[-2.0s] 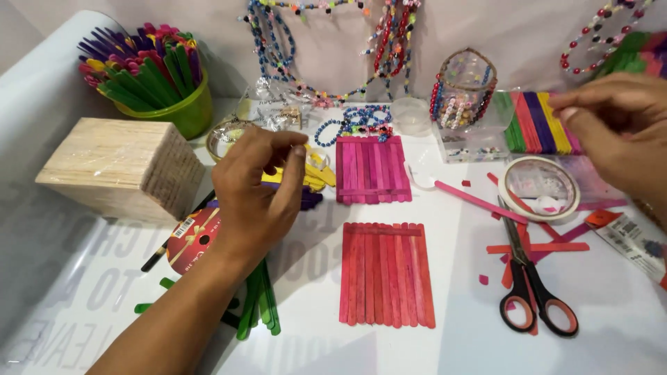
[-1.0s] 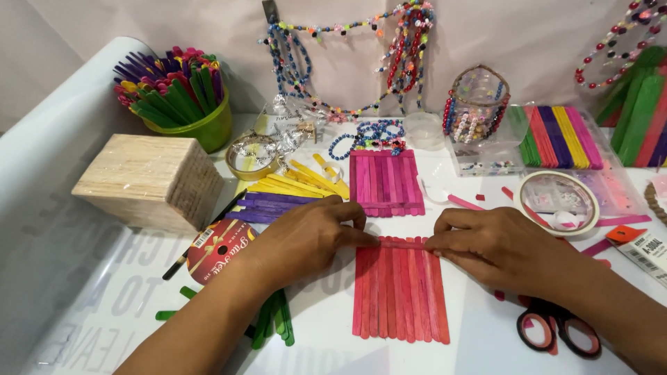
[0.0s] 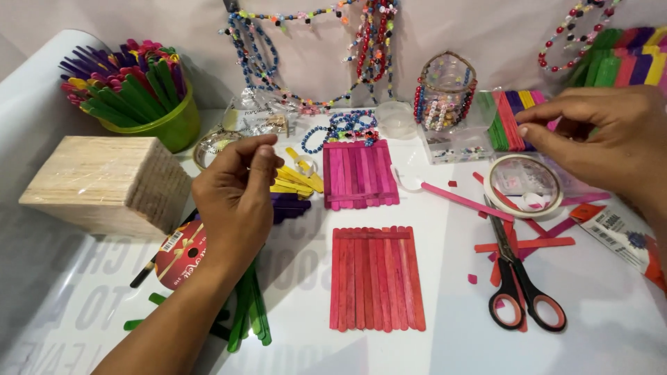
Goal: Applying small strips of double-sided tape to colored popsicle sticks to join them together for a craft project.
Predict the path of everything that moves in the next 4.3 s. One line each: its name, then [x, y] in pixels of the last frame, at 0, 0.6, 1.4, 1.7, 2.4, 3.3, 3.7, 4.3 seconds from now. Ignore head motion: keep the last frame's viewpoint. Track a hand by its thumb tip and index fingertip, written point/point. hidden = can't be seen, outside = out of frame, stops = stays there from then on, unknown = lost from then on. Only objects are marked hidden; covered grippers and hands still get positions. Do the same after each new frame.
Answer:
bright pink popsicle stick: [467, 201] [467, 201] [467, 201] [467, 201] [467, 201] [467, 201] [465, 197] [473, 219]
left hand: [265, 148]/[275, 138] [268, 147]/[267, 137] [259, 147]/[263, 134] [257, 151]/[271, 140] [279, 151]/[278, 144] [293, 160]/[296, 154] [293, 161]/[297, 154] [311, 175]/[316, 168]
right hand: [522, 123]/[519, 114] [523, 132]/[522, 120] [518, 134]/[511, 116] [519, 136]/[512, 117] [513, 142]/[514, 117] [494, 189]/[482, 179] [481, 206]/[485, 212] [489, 225]/[493, 241]

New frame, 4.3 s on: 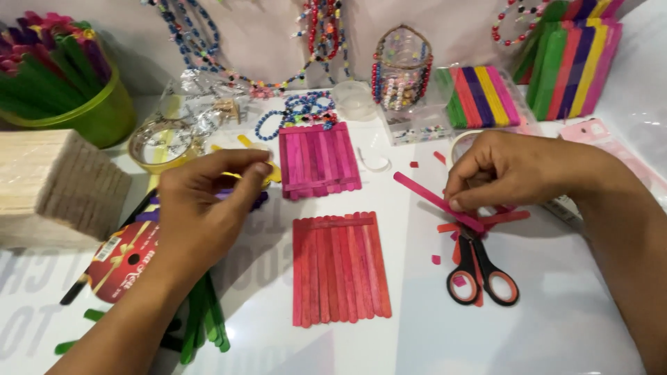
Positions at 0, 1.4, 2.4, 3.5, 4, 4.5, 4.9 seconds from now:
black and orange scissors: [471, 248] [471, 248] [505, 235] [507, 255] stops
coral popsicle stick: [484, 221] [484, 221] [478, 203] [373, 187] [362, 189] [351, 227] [350, 237]
bright pink popsicle stick: [438, 201] [436, 170] [424, 147] [382, 176] stops
left hand: [263, 166]/[268, 157] [310, 224]/[313, 220] [303, 224]/[303, 212] [329, 240]/[335, 227] [304, 205]/[298, 217] [306, 239]/[297, 254] [302, 243]/[295, 253]
right hand: [453, 205]/[457, 221] [460, 165]/[451, 158] [467, 197]/[468, 192] [422, 179]/[426, 177] [421, 180]/[424, 174] [398, 219]/[398, 211] [400, 241]/[402, 232]

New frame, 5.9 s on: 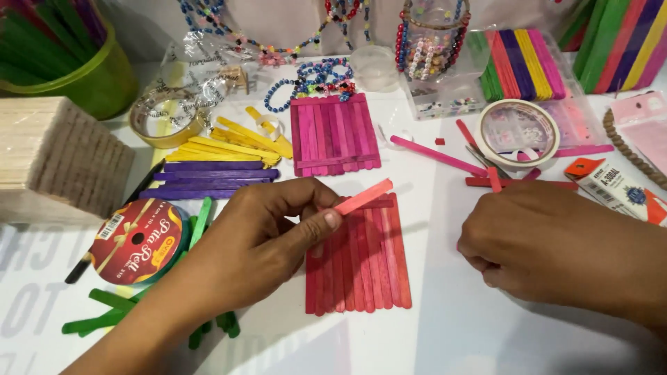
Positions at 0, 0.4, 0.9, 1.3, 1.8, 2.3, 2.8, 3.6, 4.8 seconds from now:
coral popsicle stick: [352, 203] [346, 200] [363, 195] [361, 209] [354, 219] [365, 219] [369, 222] [359, 218] [373, 224]
small pink stick offcut: [463, 244] [440, 214] [384, 185] [373, 204] [376, 215] [373, 218] [375, 220] [374, 213] [373, 226]
left hand: [338, 214]/[334, 236] [349, 209]/[369, 204] [352, 209]/[364, 197] [358, 216]/[365, 217] [356, 224]/[364, 225] [358, 231]/[363, 222] [361, 236]/[363, 222] [361, 224]/[360, 224] [360, 232]/[361, 232]
right hand: [513, 258]/[523, 272] [439, 226]/[438, 211] [391, 188]/[388, 189] [381, 208]/[386, 204] [388, 217]/[381, 206] [385, 223]/[381, 218] [386, 222]/[383, 219] [381, 213]/[383, 213] [397, 226]/[387, 218]

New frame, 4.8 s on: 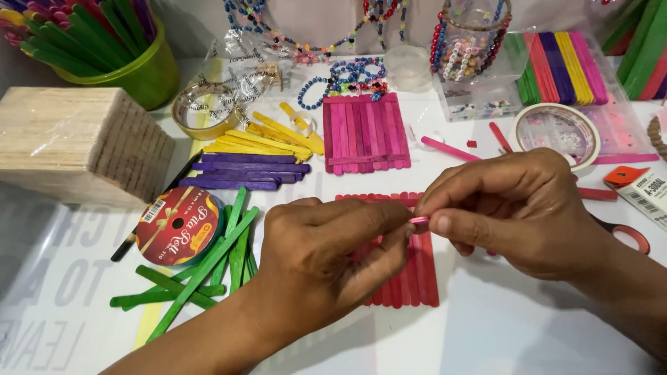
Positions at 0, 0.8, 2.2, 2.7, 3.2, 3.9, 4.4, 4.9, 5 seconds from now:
black and orange scissors: [604, 226] [604, 226] [604, 226] [604, 226] [604, 226] [600, 235] [635, 253] outside [636, 304]
coral popsicle stick: [413, 221] [417, 224] [413, 219] [412, 219] [395, 210] [397, 214] [394, 216] [401, 218] [412, 217]
coral popsicle stick: hidden hidden hidden hidden [549, 246] [549, 246] [544, 234] [537, 221] [537, 221]
red popsicle stick: [594, 194] [594, 194] [594, 194] [594, 194] [594, 194] [594, 194] [562, 173] [539, 159] [539, 159]
small pink stick offcut: [420, 221] [421, 223] [419, 227] [420, 224] [469, 214] [462, 196] stops
left hand: [401, 227]/[402, 228] [415, 235]/[413, 234] [406, 222]/[398, 230] [409, 224]/[403, 237] [384, 219]/[389, 230] [389, 220]/[390, 233] [387, 220]/[391, 233] [393, 222]/[397, 235] [403, 224]/[407, 238]
right hand: [435, 224]/[424, 216] [424, 216]/[432, 225] [426, 203]/[431, 219] [415, 219]/[423, 213] [475, 217]/[476, 220] [619, 267]/[615, 216] unknown

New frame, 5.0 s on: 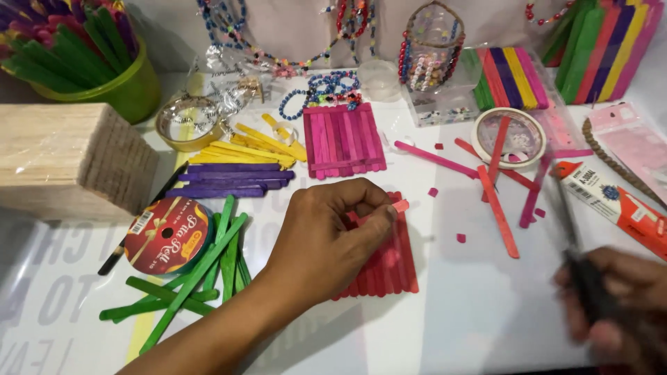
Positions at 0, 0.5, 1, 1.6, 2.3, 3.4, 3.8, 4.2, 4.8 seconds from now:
black and orange scissors: [582, 273] [477, 310] [476, 307] [479, 309] [480, 315] [547, 261] [498, 241] [487, 240] [487, 240]
white double-sided tape roll: [509, 138] [509, 138] [509, 138] [509, 138] [509, 138] [509, 138] [509, 138] [509, 138] [558, 153]
coral popsicle stick: [392, 209] [429, 234] [431, 237] [454, 231] [456, 235] [404, 164] [351, 144] [354, 154] [339, 141]
left hand: [384, 216]/[388, 229] [446, 235]/[449, 254] [451, 231]/[448, 253] [448, 235]/[449, 260] [459, 237]/[452, 265] [408, 169]/[421, 149] [351, 147]/[360, 144] [352, 156]/[361, 158] [338, 142]/[348, 143]
right hand: [595, 331]/[560, 283] [487, 359]/[458, 313] [497, 363]/[461, 310] outside/[460, 317] outside/[468, 344] [521, 302]/[539, 255] [511, 290]/[563, 261] [525, 208]/[513, 206] [578, 135]/[593, 137]

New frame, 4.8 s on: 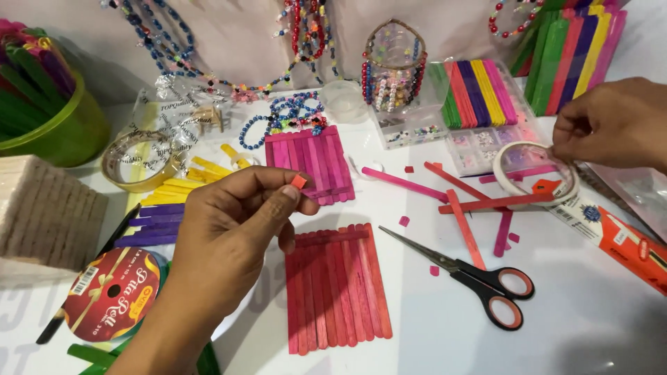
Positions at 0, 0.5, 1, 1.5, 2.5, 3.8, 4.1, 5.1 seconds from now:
black and orange scissors: [466, 273] [466, 273] [466, 273] [466, 273] [466, 273] [466, 272] [470, 270] [521, 272]
white double-sided tape roll: [535, 173] hidden hidden hidden [531, 189] stops
coral popsicle stick: [297, 184] [301, 186] [302, 185] [294, 233] [368, 182] [312, 208] [322, 215] [355, 243]
left hand: [295, 187]/[308, 185] [300, 189]/[312, 187] [300, 188]/[312, 186] [311, 198]/[317, 193] [213, 146]/[184, 130] [318, 207]/[324, 216] [326, 218]/[332, 225] [349, 249]/[350, 262]
right hand: [555, 150]/[569, 152] [448, 164]/[436, 161] [450, 169]/[450, 171] [442, 179]/[432, 177] [404, 193]/[398, 183] [493, 292]/[491, 286] [510, 298]/[502, 279] [503, 310]/[509, 280]

